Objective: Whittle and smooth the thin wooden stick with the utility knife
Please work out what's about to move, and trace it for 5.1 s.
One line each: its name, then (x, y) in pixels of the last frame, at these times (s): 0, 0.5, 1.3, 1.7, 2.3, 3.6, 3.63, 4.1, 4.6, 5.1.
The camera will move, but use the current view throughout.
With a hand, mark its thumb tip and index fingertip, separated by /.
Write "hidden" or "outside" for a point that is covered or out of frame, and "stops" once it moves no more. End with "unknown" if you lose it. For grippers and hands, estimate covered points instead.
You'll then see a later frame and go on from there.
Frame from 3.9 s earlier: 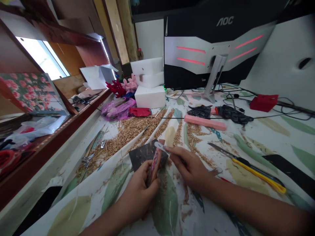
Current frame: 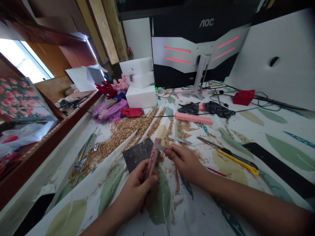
thin wooden stick: (150, 165) (151, 166) (146, 164) (140, 160) (142, 161) (139, 160) (137, 160) (145, 168) stops
worn gray-brown nail file: (162, 149) (159, 159) (151, 166) (148, 169) (151, 173) (143, 172) (143, 171) (152, 154) (146, 158) (157, 140)
black smartphone: (276, 166) (276, 166) (276, 166) (271, 162) (267, 160) (200, 126) stops
right hand: (163, 158)/(162, 165) (161, 160)/(163, 167) (161, 170)/(154, 164) (222, 151)/(216, 143) (258, 164)/(267, 159) (150, 171)/(149, 169) (150, 169)/(149, 168) (156, 160)/(155, 166) (154, 161)/(155, 167) (165, 141)/(160, 148)

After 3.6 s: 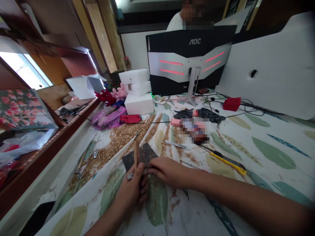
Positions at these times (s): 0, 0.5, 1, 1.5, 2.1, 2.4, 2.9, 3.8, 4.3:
thin wooden stick: (137, 164) (144, 171) (144, 169) (146, 171) (146, 170) (147, 170) stops
worn gray-brown nail file: (143, 172) (151, 160) (147, 163) (157, 147) (148, 170) (149, 170) (158, 146) (155, 152) (150, 162)
left hand: (143, 163)/(144, 176) (152, 172)/(152, 178) (154, 174)/(153, 172) (156, 174)/(150, 175) (156, 174)/(152, 173) (157, 174)/(155, 173) (156, 173)/(153, 173) (156, 175)/(153, 173) (150, 169)/(151, 177)
right hand: (149, 172)/(148, 171) (154, 164)/(153, 169) (152, 164)/(153, 170) (162, 145)/(158, 152) (155, 158)/(158, 166) (154, 162)/(159, 169) (164, 148)/(159, 147) (158, 164)/(157, 167) (156, 166)/(154, 168)

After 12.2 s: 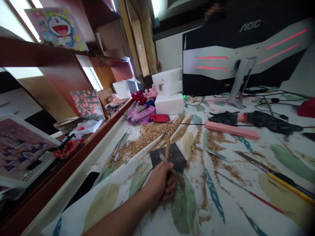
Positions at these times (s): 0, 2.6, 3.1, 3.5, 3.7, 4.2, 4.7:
thin wooden stick: (167, 159) (168, 161) (168, 160) (167, 163) (165, 161) (173, 167) (171, 164)
worn gray-brown nail file: (172, 170) (173, 170) (173, 169) (173, 171) (170, 168) (183, 152) (175, 164)
left hand: (173, 163)/(169, 172) (174, 162)/(170, 174) (174, 162)/(170, 174) (174, 164)/(169, 176) (172, 161)/(167, 179) (183, 173)/(178, 171) (182, 176)/(175, 170)

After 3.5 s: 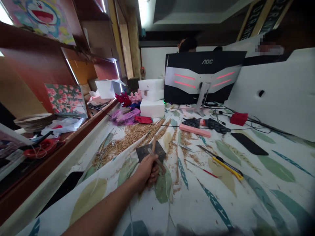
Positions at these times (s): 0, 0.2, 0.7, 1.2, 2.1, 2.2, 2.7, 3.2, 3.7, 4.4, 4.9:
worn gray-brown nail file: (157, 160) (155, 156) (165, 145) (159, 155) (158, 158) (164, 145) (160, 157) (164, 149) (164, 148) (159, 151) (158, 153)
left hand: (158, 155)/(154, 165) (157, 152)/(153, 166) (164, 160)/(160, 160) (164, 163)/(159, 160) stops

